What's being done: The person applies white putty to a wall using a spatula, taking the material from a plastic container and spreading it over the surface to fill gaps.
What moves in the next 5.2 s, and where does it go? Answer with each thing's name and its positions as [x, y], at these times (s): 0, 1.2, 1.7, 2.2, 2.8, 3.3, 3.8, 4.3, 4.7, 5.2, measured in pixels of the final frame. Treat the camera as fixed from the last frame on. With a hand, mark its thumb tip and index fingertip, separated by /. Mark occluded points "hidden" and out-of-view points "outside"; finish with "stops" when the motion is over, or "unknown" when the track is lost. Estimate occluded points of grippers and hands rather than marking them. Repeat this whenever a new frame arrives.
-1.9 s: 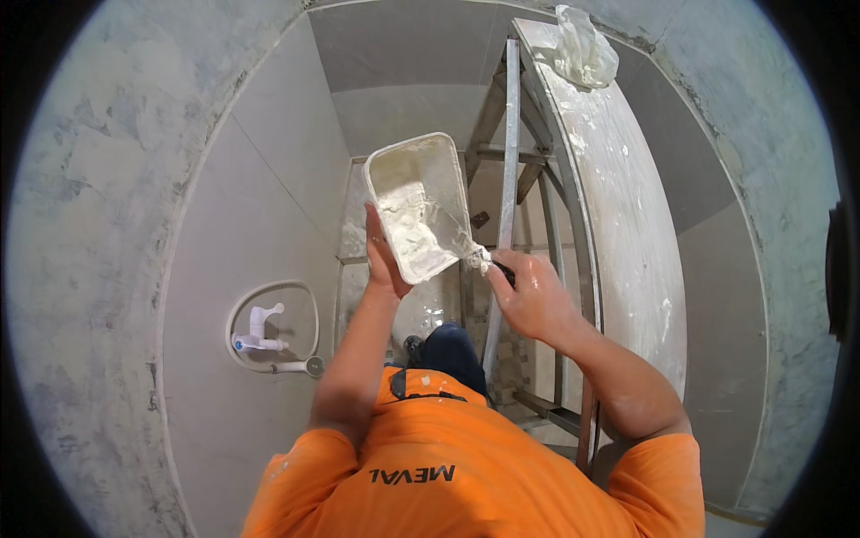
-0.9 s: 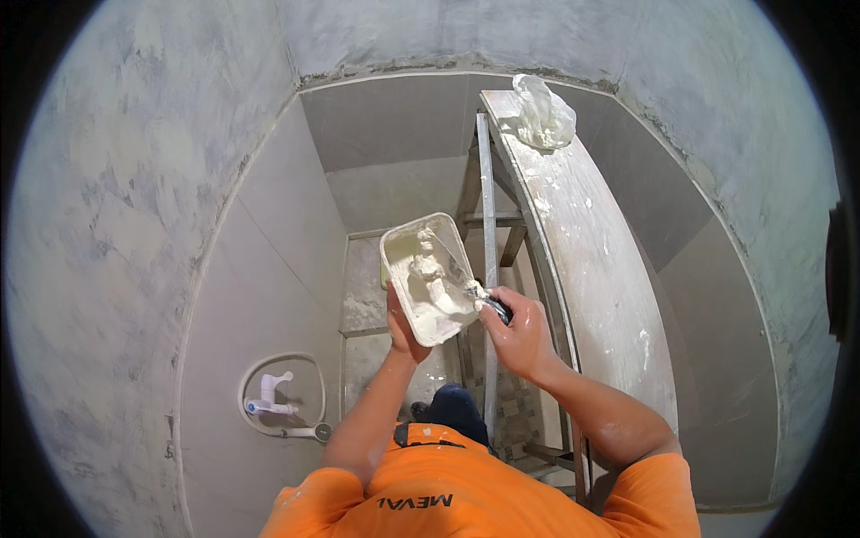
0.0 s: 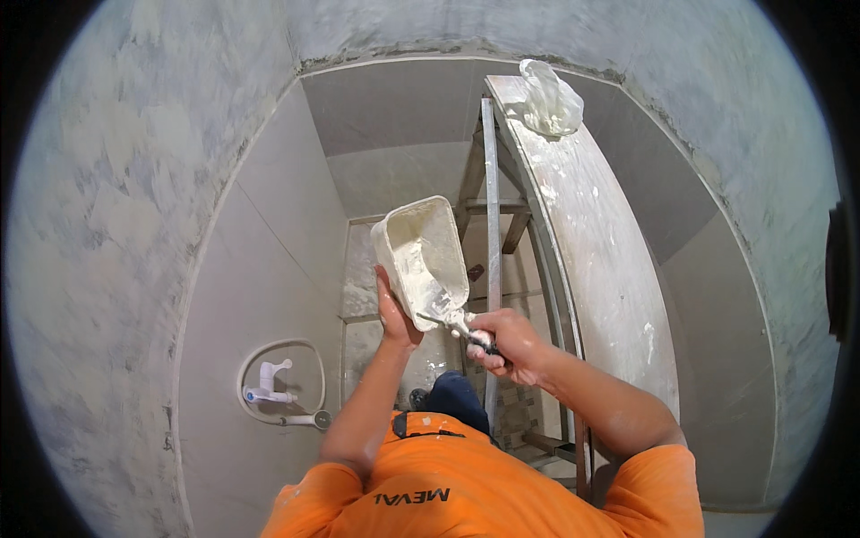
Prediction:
white plastic putty container: [422, 261] [423, 254] [411, 265] [418, 256] [457, 264] [433, 257] [426, 254] [431, 252] [445, 261] [446, 243]
black-handled metal spatula: [454, 320] [455, 298] [465, 307] [468, 292] [481, 276] [478, 259] [469, 286] [477, 268] [468, 262] [472, 287]
left hand: [376, 268]/[413, 250] [386, 268]/[414, 248] [371, 273]/[402, 251] [376, 258]/[411, 243] [413, 265]/[446, 252] [396, 265]/[423, 250] [386, 258]/[414, 240] [386, 252]/[420, 238] [398, 258]/[432, 248] [402, 244]/[439, 238]
right hand: [471, 322]/[468, 336] [482, 322]/[476, 301] [483, 310]/[487, 322] [487, 307]/[493, 306] [497, 284]/[491, 299] [497, 287]/[498, 262] [488, 302]/[486, 293] [492, 292]/[493, 277] [489, 282]/[486, 265] [491, 313]/[487, 280]

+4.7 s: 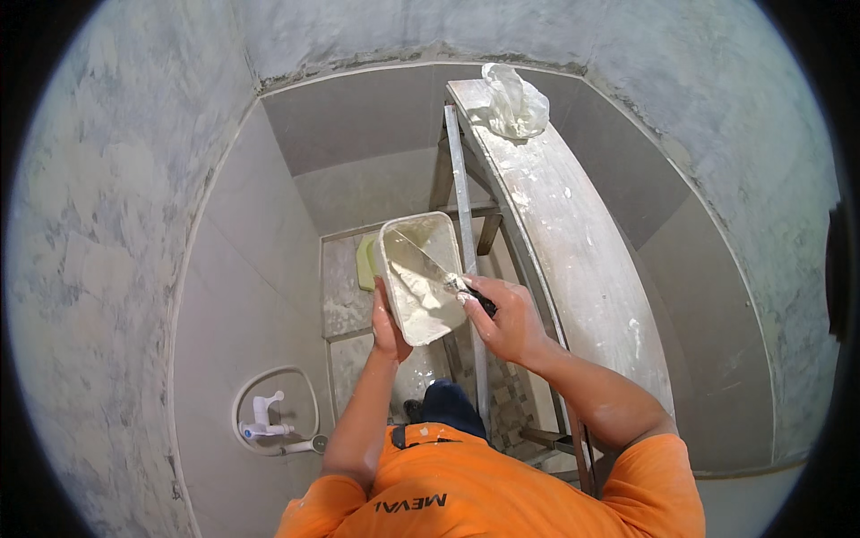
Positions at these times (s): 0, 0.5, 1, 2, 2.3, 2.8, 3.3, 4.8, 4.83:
white plastic putty container: [423, 277] [422, 260] [422, 271] [406, 262] [434, 285] [415, 275] [412, 275] [403, 275] [396, 274]
black-handled metal spatula: [447, 280] [454, 305] [448, 326] [442, 320] [458, 293] [453, 274] [453, 285] [450, 296] [448, 297]
left hand: [376, 279]/[409, 265] [378, 266]/[415, 255] [381, 271]/[416, 266] [361, 275]/[397, 258] [389, 286]/[424, 272] [372, 284]/[404, 267] [369, 279]/[402, 264] [354, 279]/[392, 262] [353, 279]/[390, 261]
right hand: [470, 298]/[465, 280] [475, 328]/[468, 296] [465, 340]/[471, 321] [456, 315]/[448, 332] [476, 296]/[469, 315] [477, 302]/[477, 277] [476, 312]/[471, 284] [478, 315]/[474, 296] [475, 317]/[472, 300]

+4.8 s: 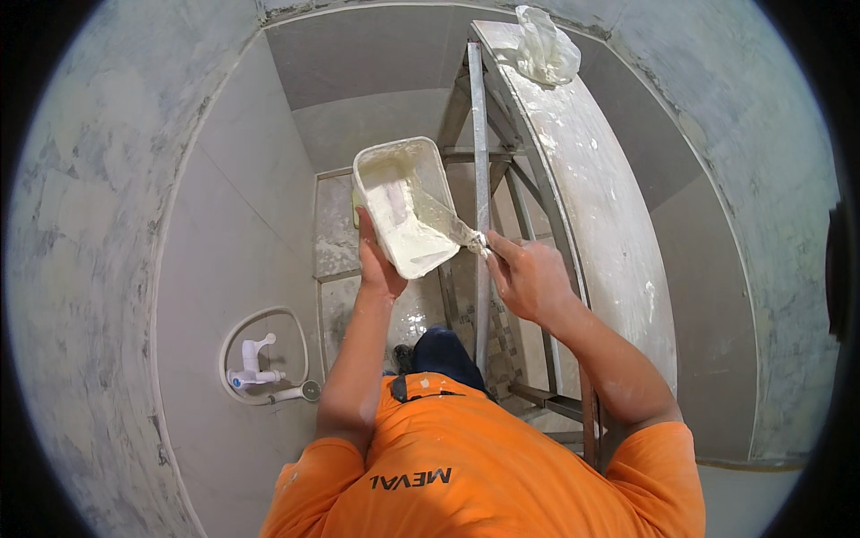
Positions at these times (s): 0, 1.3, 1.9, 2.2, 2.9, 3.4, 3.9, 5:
white plastic putty container: [407, 207] [394, 203] [408, 238] [414, 220] [420, 212] [435, 203] [430, 209] [411, 199]
black-handled metal spatula: [465, 235] [452, 232] [478, 210] [464, 237] [451, 228] [464, 245] [456, 256] [464, 230]
left hand: [360, 209]/[401, 194] [349, 210]/[384, 188] [376, 242]/[404, 232] [375, 220]/[407, 208] [372, 210]/[407, 197] [391, 204]/[424, 200] [390, 204]/[425, 204] [365, 206]/[403, 192]
right hand: [493, 259]/[490, 240] [481, 253]/[474, 261] [505, 246]/[507, 218] [495, 256]/[493, 232] [487, 270]/[476, 233] [497, 276]/[475, 246] [495, 287]/[478, 256] [495, 257]/[495, 238]

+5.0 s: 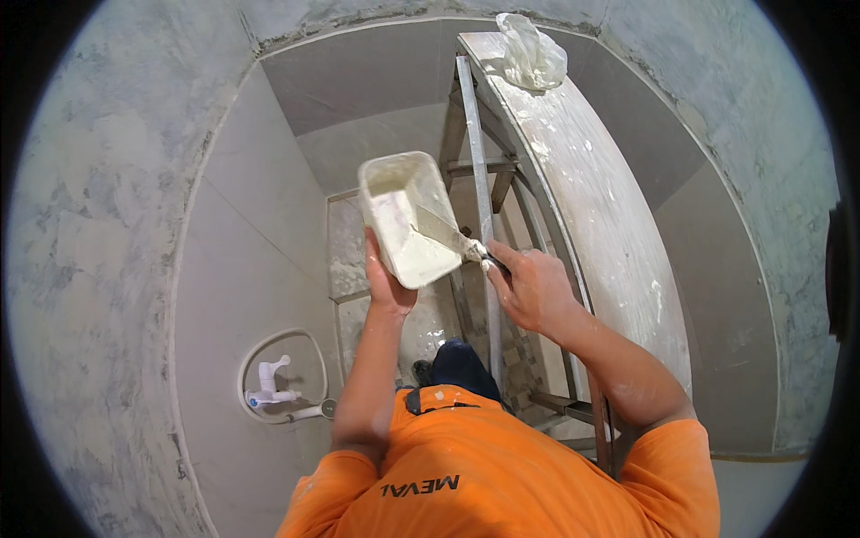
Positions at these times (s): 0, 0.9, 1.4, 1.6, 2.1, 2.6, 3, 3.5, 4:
white plastic putty container: [411, 218] [416, 221] [387, 207] [377, 206] [377, 198] [316, 207] [406, 198] [360, 172] [601, 275]
black-handled metal spatula: [464, 245] [471, 242] [447, 254] [445, 261] [450, 253] [456, 248] [464, 247] [509, 203] [708, 288]
left hand: [367, 228]/[403, 212] [373, 242]/[405, 221] [342, 237]/[371, 203] [333, 234]/[363, 202] [330, 222]/[363, 196] [294, 238]/[314, 212] [363, 228]/[393, 197] [322, 208]/[344, 170] [548, 252]/[589, 255]
right hand: [495, 269]/[495, 250] [489, 264]/[478, 251] [493, 300]/[467, 256] [494, 308]/[463, 264] [494, 305]/[469, 258] [484, 283]/[477, 244] [485, 263]/[480, 279] [538, 236]/[527, 234] [701, 356]/[724, 315]

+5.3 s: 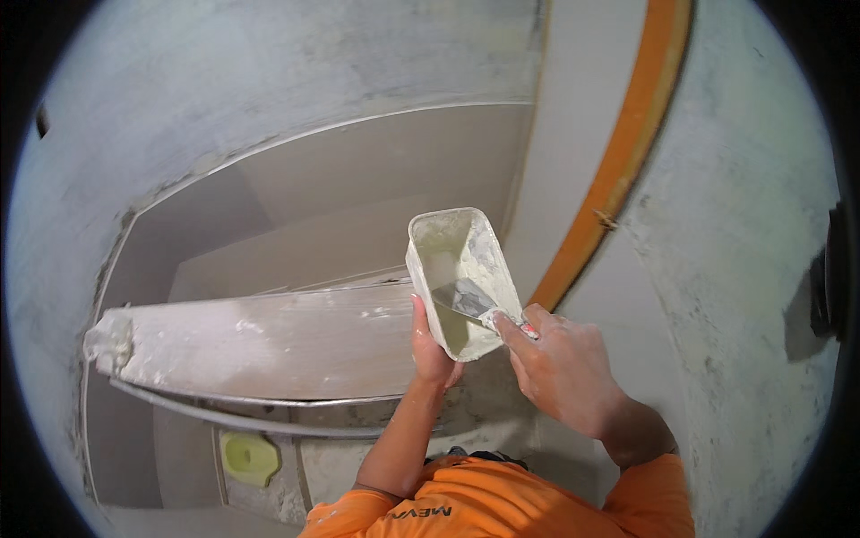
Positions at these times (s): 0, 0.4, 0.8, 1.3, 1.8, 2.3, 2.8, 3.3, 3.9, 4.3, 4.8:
white plastic putty container: [462, 282] [595, 300] [634, 311] [655, 367] [653, 388] [683, 398] [628, 322] [627, 325] [625, 330] [619, 336] [648, 293]
black-handled metal spatula: [486, 313] [627, 310] [675, 332] [670, 406] [645, 450] [679, 461] [719, 366] [698, 408] [671, 433] [703, 404] [673, 403]
left hand: [412, 297]/[454, 275] [548, 288]/[585, 288] [597, 290]/[628, 294] [630, 337]/[649, 351] [631, 359]/[650, 374] [667, 358]/[679, 387] [606, 298]/[628, 321] [604, 299]/[625, 322] [605, 301]/[625, 322] [603, 308]/[622, 329] [624, 265]/[646, 279]
right hand: [525, 350]/[510, 318] [639, 352]/[642, 323] [672, 379]/[687, 351] [664, 437]/[678, 421] [637, 479]/[649, 464] [667, 489]/[669, 479] [717, 388]/[717, 402] [690, 415]/[679, 434] [661, 439]/[646, 452] [685, 421]/[673, 430] [660, 427]/[664, 419]

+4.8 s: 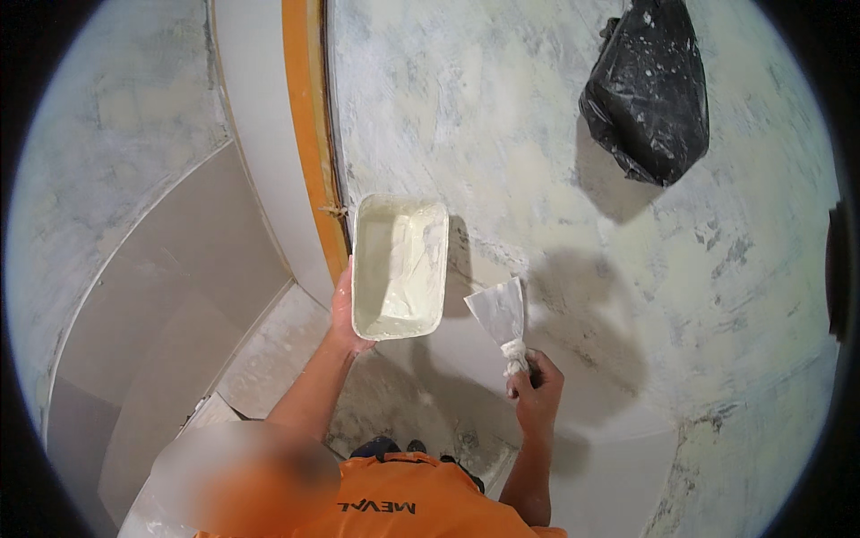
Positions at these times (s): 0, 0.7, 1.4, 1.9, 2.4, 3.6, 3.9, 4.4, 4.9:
white plastic putty container: [399, 266] [321, 216] [237, 203] [222, 205] [229, 169] [263, 169] [260, 167] [278, 175] [285, 179]
black-handled metal spatula: [511, 340] [393, 267] [241, 202] [238, 193] [249, 163] [238, 182] [258, 202] [378, 221] [373, 219]
left hand: [352, 261]/[390, 253] [281, 232]/[300, 212] [209, 213]/[231, 206] [198, 212]/[217, 205] [206, 174]/[224, 169] [250, 156]/[271, 165] [249, 150]/[273, 163] [263, 150]/[289, 165] [270, 152]/[297, 164]
right hand: [515, 370]/[513, 360] [411, 297]/[408, 268] [253, 211]/[253, 199] [250, 194]/[246, 191] [254, 169]/[260, 163] [224, 198]/[230, 193] [245, 212]/[252, 213] [357, 221]/[366, 234] [340, 221]/[362, 240]

